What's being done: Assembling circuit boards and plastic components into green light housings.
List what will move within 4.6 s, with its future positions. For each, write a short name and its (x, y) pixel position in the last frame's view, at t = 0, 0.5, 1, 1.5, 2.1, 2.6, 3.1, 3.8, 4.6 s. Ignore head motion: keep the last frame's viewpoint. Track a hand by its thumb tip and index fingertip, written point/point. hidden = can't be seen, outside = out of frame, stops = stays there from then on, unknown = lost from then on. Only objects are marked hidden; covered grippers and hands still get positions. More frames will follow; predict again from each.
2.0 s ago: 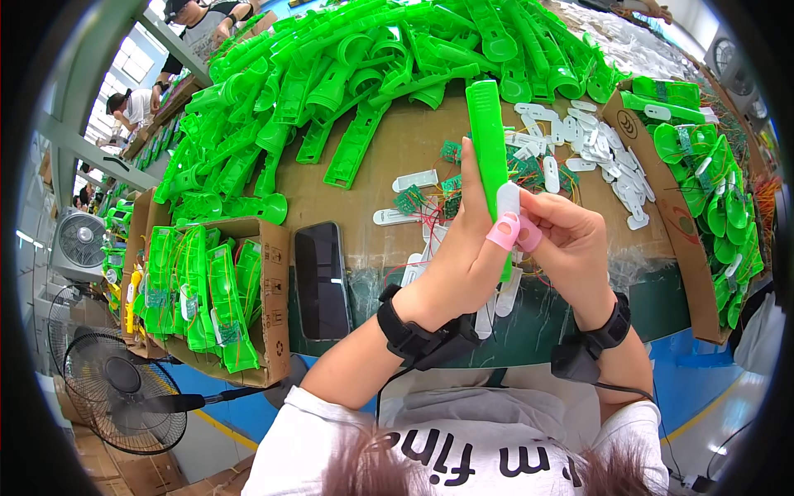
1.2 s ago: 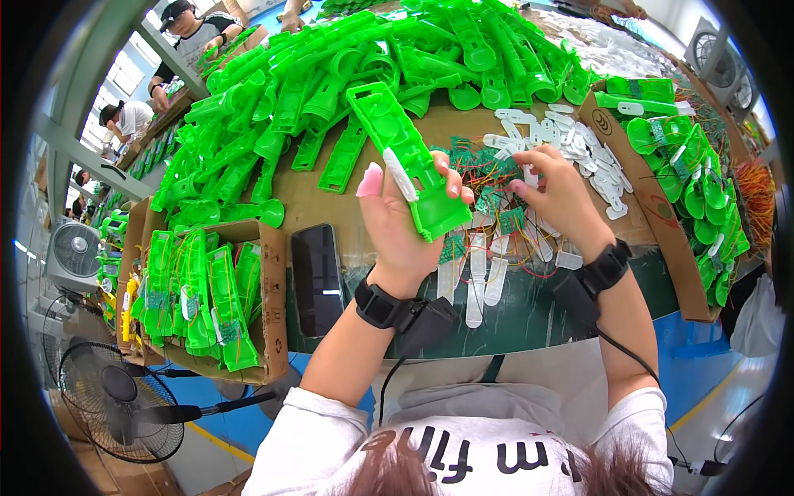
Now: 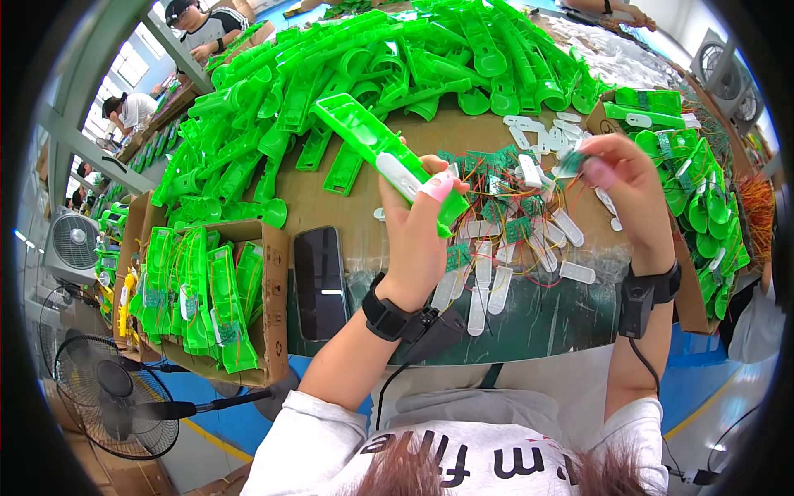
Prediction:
green light housing: (390, 159) (418, 152) (439, 157) (445, 169) (447, 161) (470, 177) (509, 166) (512, 168) (494, 160)
white oval plastic cover: (399, 177) (433, 184) (461, 205) (457, 199) (469, 211) (486, 197) (496, 192) (493, 197) (478, 200)
circuit board with wired white light strip: (572, 162) (584, 153) (516, 200) (523, 199) (527, 195) (517, 204) (516, 206) (510, 213) (501, 210)
left hand: (442, 182)/(408, 142) (473, 190)/(438, 141) (503, 218)/(466, 155) (501, 214)/(476, 168) (504, 221)/(482, 171) (489, 210)/(490, 174) (493, 214)/(482, 152) (498, 217)/(482, 151) (506, 217)/(461, 150)
right hand: (587, 166)/(581, 150) (598, 155)/(586, 129) (529, 198)/(519, 183) (537, 193)/(531, 188) (539, 190)/(538, 185) (541, 197)/(528, 192) (535, 206)/(526, 199) (534, 207)/(529, 216) (539, 196)/(527, 192)

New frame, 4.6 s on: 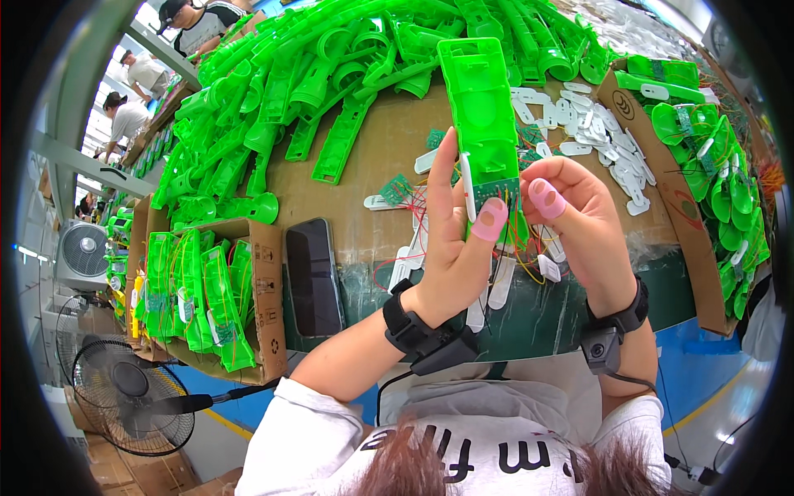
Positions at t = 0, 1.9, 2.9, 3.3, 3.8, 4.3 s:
green light housing: (485, 139) (500, 137) (538, 145) (538, 142) (514, 167) (370, 182)
white oval plastic cover: (468, 186) (479, 193) (505, 195) (507, 191) (505, 198) (380, 216)
circuit board with wired white light strip: (496, 197) (501, 200) (521, 201) (522, 198) (466, 199) (403, 202)
left hand: (501, 205)/(448, 129) (504, 208)/(492, 149) (512, 222)/(505, 166) (517, 218)/(507, 160) (437, 158)/(473, 142) (321, 178)/(375, 142)
right hand: (541, 180)/(527, 174) (525, 198)/(512, 186) (528, 195)/(528, 155) (532, 190)/(532, 151) (536, 185)/(506, 167) (513, 281)/(487, 238)

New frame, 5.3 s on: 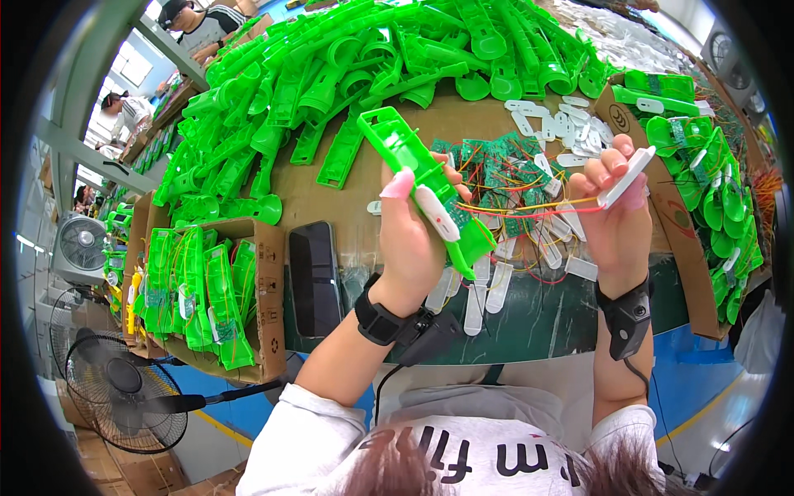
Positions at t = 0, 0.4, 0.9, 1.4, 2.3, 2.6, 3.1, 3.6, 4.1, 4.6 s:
green light housing: (426, 190) (386, 182) (448, 184) (503, 212) (541, 224) (548, 218) (323, 258) (232, 285) (235, 297) (235, 297)
white oval plastic cover: (437, 213) (400, 190) (466, 212) (495, 255) (516, 253) (522, 246) (286, 276) (247, 295) (224, 307) (224, 307)
circuit board with wired white light strip: (452, 207) (419, 184) hidden hidden hidden hidden (329, 300) (272, 311) (239, 316) (239, 316)
left hand: (401, 169)/(436, 158) (349, 173)/(361, 147) (440, 168)/(437, 137) (508, 206)/(514, 167) (547, 289)/(538, 184) (546, 280)/(547, 199) (314, 292)/(314, 214) (242, 303)/(226, 275) (478, 212)/(468, 258) (407, 130)/(405, 176)
right hand: (648, 179)/(623, 140) (565, 182)/(548, 168) (643, 173)/(618, 160) (593, 163)/(549, 142) (578, 155)/(574, 157) (592, 151)/(588, 159) (609, 149)/(579, 160) (592, 144)/(562, 161) (565, 137)/(547, 153) (475, 73)/(478, 49)

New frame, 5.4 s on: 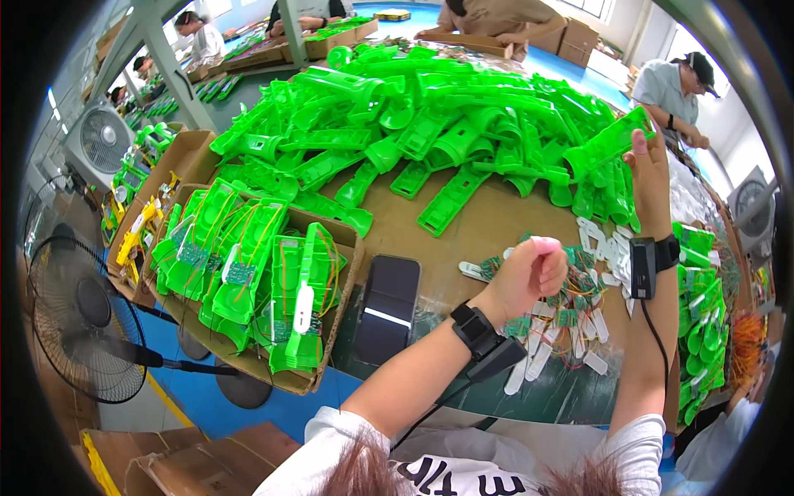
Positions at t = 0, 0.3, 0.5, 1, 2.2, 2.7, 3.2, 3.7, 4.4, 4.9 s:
green light housing: (609, 144) (611, 227) (622, 277) (574, 272) (569, 269) (564, 267) (575, 272) (575, 274) (564, 263) (552, 256)
white oval plastic cover: hidden hidden hidden hidden (577, 307) (583, 298) (581, 298) (581, 297) (562, 272) (546, 251)
left hand: (552, 240)/(538, 270) (568, 259)/(593, 259) (572, 269)/(601, 276) (572, 274)/(589, 278) (572, 292)/(560, 234) (563, 293)/(555, 244) (580, 302)/(568, 234) (576, 303)/(565, 243) (562, 269)/(578, 240) (555, 252)/(564, 239)
right hand: (628, 134)/(629, 118) (674, 227)/(657, 203) (670, 261)/(653, 243) (636, 280)/(638, 273) (582, 313)/(585, 297) (590, 311)/(594, 289) (580, 316)/(585, 287) (579, 316)/(589, 286) (642, 277)/(637, 265) (581, 294)/(589, 280)

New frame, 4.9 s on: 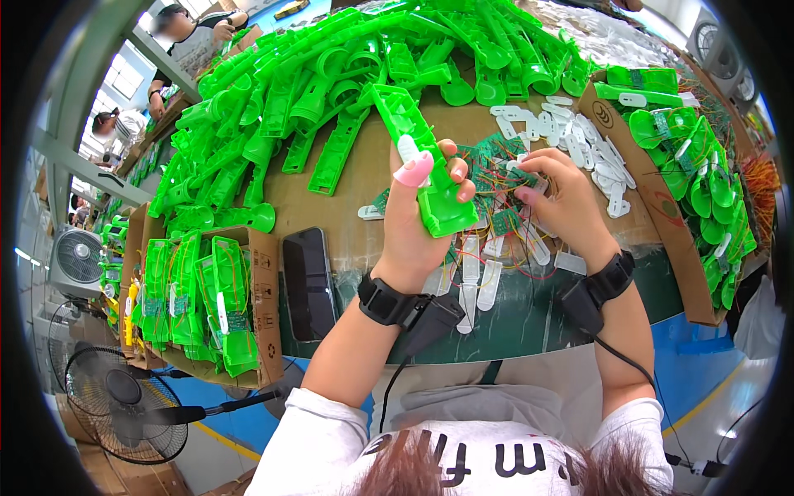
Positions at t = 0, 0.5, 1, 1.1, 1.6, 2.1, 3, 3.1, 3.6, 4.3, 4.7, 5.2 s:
green light housing: (423, 161) (412, 161) (399, 154) (400, 155) (364, 150) (379, 144) (401, 139) (398, 140) (375, 139) (391, 142) (441, 151) (430, 151)
white oval plastic cover: (412, 159) (401, 157) (393, 153) (396, 152) (383, 159) (395, 156) (422, 159) (419, 159) (388, 166) (401, 164) (431, 165) (418, 165)
circuit board with wired white light strip: (522, 177) (547, 155) (495, 169) (493, 164) (468, 71) (498, 99) (635, 16) (654, 19) (549, 131) (459, 171) (479, 164) (498, 146)
left hand: (416, 156)/(436, 136) (406, 154)/(422, 135) (404, 151)/(406, 129) (409, 151)/(408, 130) (417, 149)/(382, 124) (432, 156)/(394, 125) (456, 170)/(416, 124) (452, 169)/(400, 120) (430, 169)/(399, 116) (433, 170)/(405, 115) (465, 183)/(469, 125) (453, 185)/(449, 129)
right hand: (520, 190)/(525, 170) (567, 153)/(562, 146) (496, 171)/(499, 156) (490, 170)/(492, 156) (499, 75)/(486, 67) (502, 115)/(503, 93) (643, 41)/(644, 7) (662, 45)/(663, 13) (541, 134)/(539, 112) (536, 69)/(506, 58) (592, 80)/(546, 60) (553, 161)/(541, 139)

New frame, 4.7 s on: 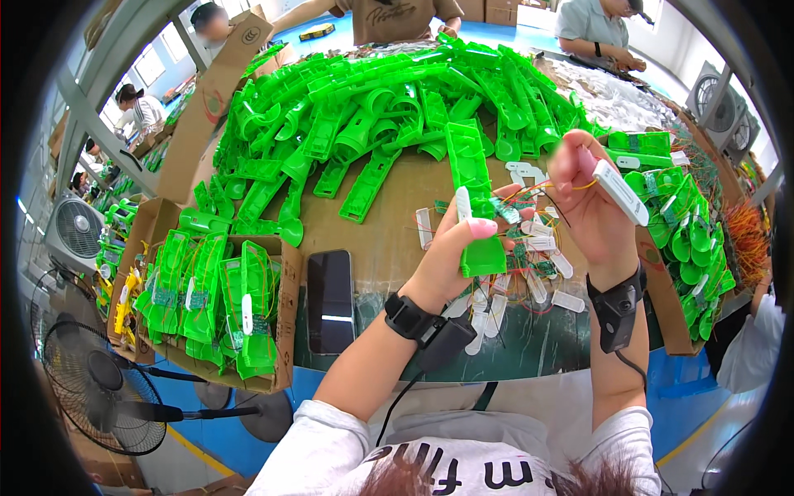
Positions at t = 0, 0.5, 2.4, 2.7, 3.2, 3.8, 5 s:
green light housing: (474, 197) (464, 196) (454, 190) (470, 188) (464, 190) (462, 190) (501, 191)
white oval plastic cover: (464, 207) (453, 207) (454, 219) (466, 225) (465, 229) (467, 234) (487, 216)
circuit board with wired white light strip: (506, 211) (518, 198) (525, 218) (532, 217) (528, 220) (531, 220) (509, 228)
left hand: (493, 225)/(496, 178) (482, 225)/(479, 180) (503, 221)/(471, 176) (515, 226)/(492, 187) (512, 232)/(489, 192) (513, 233)/(488, 192) (484, 208)/(492, 168)
right hand: (599, 154)/(568, 138) (560, 213)/(552, 194) (549, 220)/(535, 206) (547, 218)/(541, 218) (535, 227)/(536, 221) (540, 218)/(538, 222) (531, 229)/(519, 233)

